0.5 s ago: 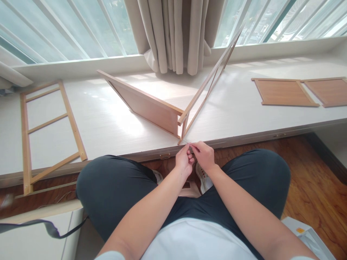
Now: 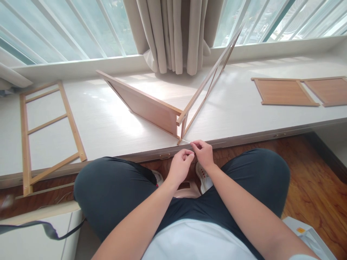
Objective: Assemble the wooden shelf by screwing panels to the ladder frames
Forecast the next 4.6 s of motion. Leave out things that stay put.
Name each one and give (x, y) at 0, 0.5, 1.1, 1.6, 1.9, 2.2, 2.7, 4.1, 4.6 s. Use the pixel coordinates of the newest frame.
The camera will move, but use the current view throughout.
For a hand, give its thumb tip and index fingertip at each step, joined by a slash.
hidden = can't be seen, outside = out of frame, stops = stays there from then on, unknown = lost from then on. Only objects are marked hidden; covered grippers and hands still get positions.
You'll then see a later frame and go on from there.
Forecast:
small screwdriver: (190, 143) (190, 144) (190, 150) stops
left hand: (193, 154)/(192, 155) (178, 145)/(176, 143) (179, 150)/(177, 150) (187, 154)/(185, 162) (193, 153)/(192, 155) (189, 147)/(187, 151) (191, 147)/(189, 150) (190, 146)/(187, 151) (189, 146)/(186, 152)
right hand: (191, 144)/(191, 145) (190, 143)/(191, 147) (191, 148)/(192, 151) (191, 149)/(193, 153) (191, 149)/(195, 155) (191, 150)/(192, 153) (192, 149)/(194, 153) (191, 151)/(193, 154) (191, 150)/(192, 154)

